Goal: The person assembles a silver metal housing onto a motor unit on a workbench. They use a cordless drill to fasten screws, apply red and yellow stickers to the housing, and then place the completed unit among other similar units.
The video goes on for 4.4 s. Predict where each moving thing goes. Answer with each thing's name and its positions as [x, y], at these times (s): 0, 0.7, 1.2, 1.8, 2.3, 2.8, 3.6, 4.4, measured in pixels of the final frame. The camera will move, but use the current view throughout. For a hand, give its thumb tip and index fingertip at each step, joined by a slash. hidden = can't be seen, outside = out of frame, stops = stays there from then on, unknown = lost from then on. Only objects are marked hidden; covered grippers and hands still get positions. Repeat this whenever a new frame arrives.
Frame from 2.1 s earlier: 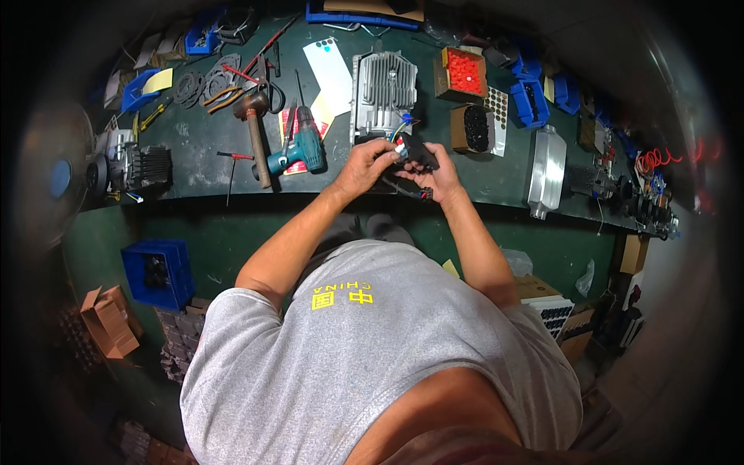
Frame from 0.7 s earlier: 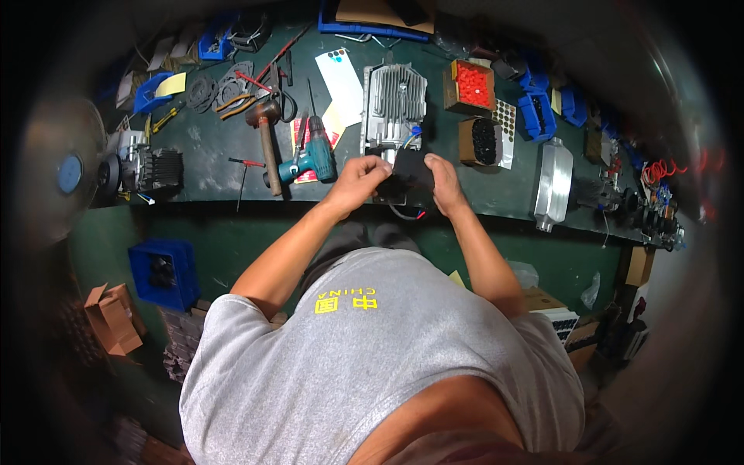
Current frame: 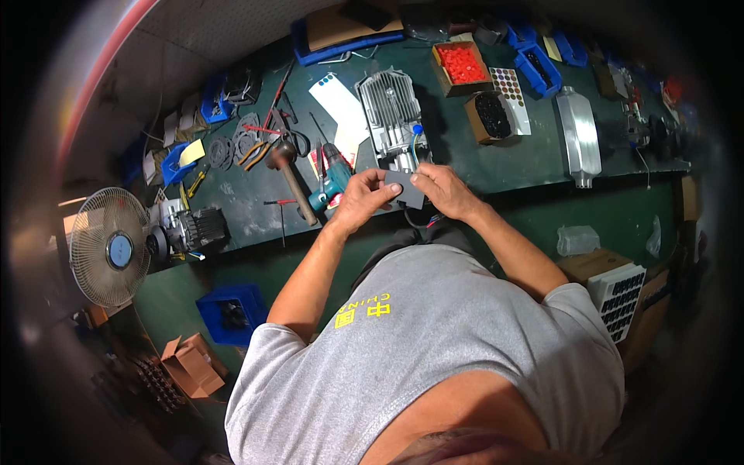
black control module with cable: [405, 188] [405, 158] [400, 158] [406, 162] stops
left hand: [399, 186]/[395, 182] [390, 152]/[393, 163] [386, 155]/[388, 170] [395, 159]/[394, 172] [400, 160]/[396, 170] [402, 160]/[395, 173] [404, 166]/[394, 170] [398, 157]/[373, 160]
right hand: [415, 176]/[426, 185] [432, 178]/[424, 167] [429, 172]/[419, 158] [421, 161]/[429, 161] [419, 161]/[430, 161] [419, 162]/[432, 160] [422, 166]/[432, 161] [417, 164]/[427, 156]

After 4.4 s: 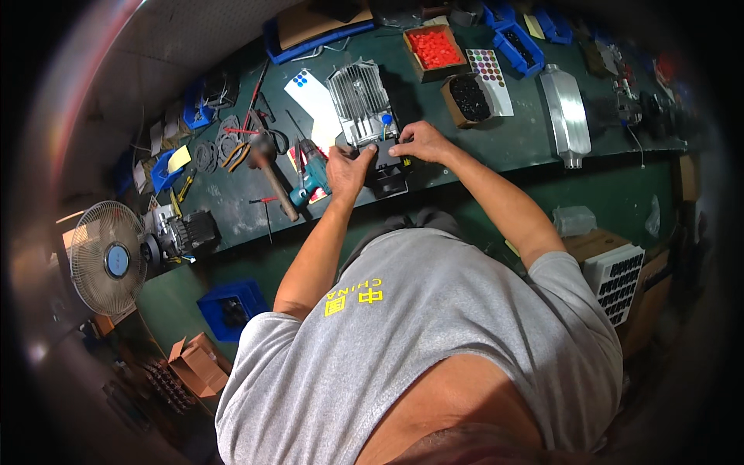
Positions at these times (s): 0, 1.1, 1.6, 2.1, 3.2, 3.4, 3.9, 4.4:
left hand: [372, 148]/[348, 152] [380, 145]/[346, 136] [382, 144]/[345, 137] [383, 145]/[342, 136] [381, 144]/[341, 137] [382, 144]/[341, 136] [380, 146]/[336, 137] [377, 148]/[334, 139]
right hand: [392, 153]/[404, 145] [409, 152]/[410, 154] [405, 151]/[409, 157] [404, 153]/[411, 156] [411, 150]/[413, 156] [419, 151]/[417, 155] [413, 151]/[413, 152] [404, 153]/[408, 155]

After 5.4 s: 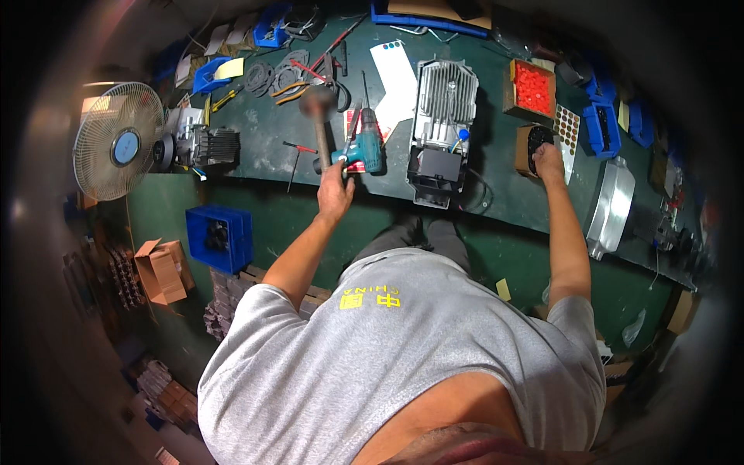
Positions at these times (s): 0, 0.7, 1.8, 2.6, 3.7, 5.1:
teal cordless drill: [366, 145] [365, 146] [328, 188] [333, 168] [464, 116] [361, 139]
left hand: [351, 180]/[341, 160] [354, 166]/[352, 134] [346, 205]/[346, 195] [345, 187]/[344, 171] [434, 143]/[432, 110] [351, 159]/[347, 134]
right hand: [535, 153]/[538, 151] [540, 153]/[541, 153] [473, 160]/[475, 154] [426, 170]/[465, 158] [427, 169]/[459, 165] [532, 112]/[531, 105]

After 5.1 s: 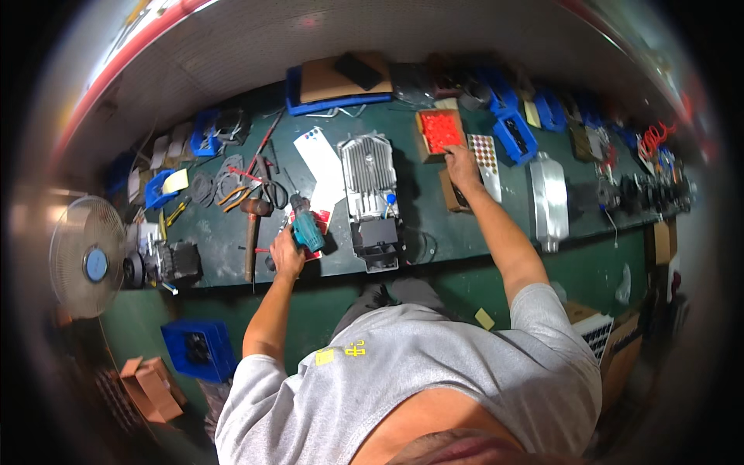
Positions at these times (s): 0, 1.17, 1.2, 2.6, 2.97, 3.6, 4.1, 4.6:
small red cap: hidden hidden hidden [371, 183] [370, 187] [349, 163] hidden hidden
left hand: [302, 248]/[293, 225] [302, 255]/[296, 248] [309, 238]/[303, 231] [372, 193]/[372, 182] [366, 184]/[366, 186] [350, 156]/[349, 162] [348, 157]/[342, 161] [376, 175]/[374, 169]
right hand: [449, 154]/[447, 148] [443, 123]/[439, 125] [444, 124]/[439, 128] [376, 183]/[378, 188] [373, 178]/[375, 181] [353, 168]/[354, 158] [392, 146]/[369, 156] [396, 153]/[377, 158]

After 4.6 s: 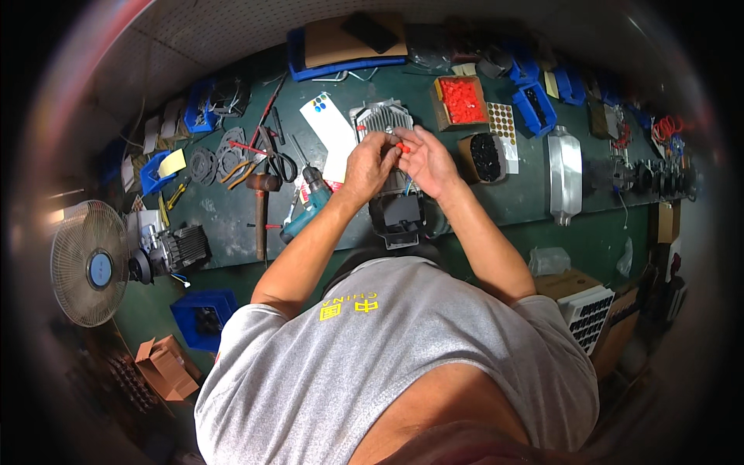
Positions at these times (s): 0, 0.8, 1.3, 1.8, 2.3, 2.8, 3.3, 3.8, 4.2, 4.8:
silver metal housing cover: [564, 174] [564, 174] [564, 174] [564, 174] [564, 174] [564, 174] [561, 174] [564, 169] [522, 156] [388, 170]
small red cap: [402, 148] [417, 148] [416, 125] stops
left hand: [396, 150]/[393, 143] [408, 148]/[408, 150] [405, 129]/[411, 125] [400, 134]/[402, 127] [379, 172]/[384, 166] [391, 182]/[394, 177] [458, 231]/[457, 226] [405, 244]/[407, 237] [360, 109]/[344, 91] [343, 79]/[346, 82]
right hand: [417, 126]/[396, 131] [418, 149]/[415, 149] [416, 121]/[414, 123] [413, 119]/[412, 123] [414, 118]/[416, 121] [538, 166]/[542, 166] [571, 224]/[560, 217] [579, 213]/[575, 205] [551, 225]/[544, 212] [451, 237]/[441, 229]

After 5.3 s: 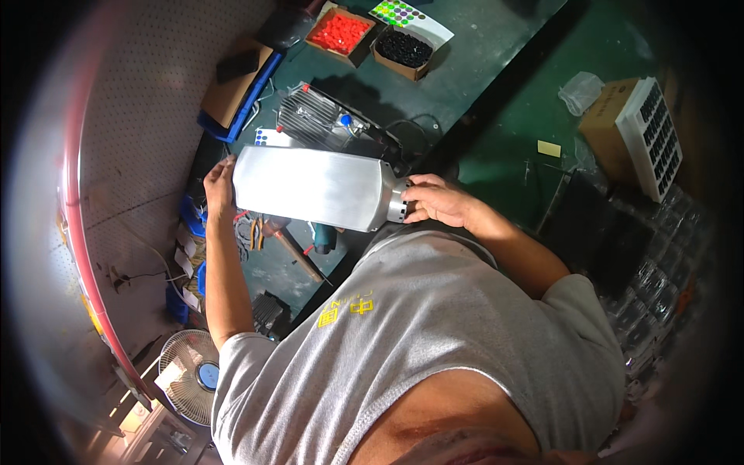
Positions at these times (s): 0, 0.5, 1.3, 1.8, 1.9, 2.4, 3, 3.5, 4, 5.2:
teal cordless drill: [323, 236] [323, 236] [323, 236] [323, 236] [323, 236] [323, 236] [314, 195] [304, 200] [275, 161] [198, 34]
silver metal housing cover: [314, 187] [313, 162] [334, 138] [336, 139] [339, 137] [337, 134] stops
small black screw: hidden hidden hidden hidden hidden hidden hidden [406, 51] [326, 79] hidden
left hand: [230, 159]/[237, 158] [234, 119]/[240, 116] [273, 86]/[277, 84] [284, 79]/[287, 91] [287, 81]/[292, 93] [259, 97]/[261, 96] [332, 218]/[311, 206] [324, 230]/[302, 222] [332, 200]/[320, 195] [236, 119]/[229, 123]
right hand: [404, 193]/[398, 190] [397, 191]/[393, 183] [398, 179]/[400, 174] [400, 180]/[400, 183] [401, 182]/[401, 184] [413, 172]/[414, 178] [424, 55]/[418, 54] [403, 46]/[405, 46] [335, 68]/[327, 71] [274, 77]/[282, 83]

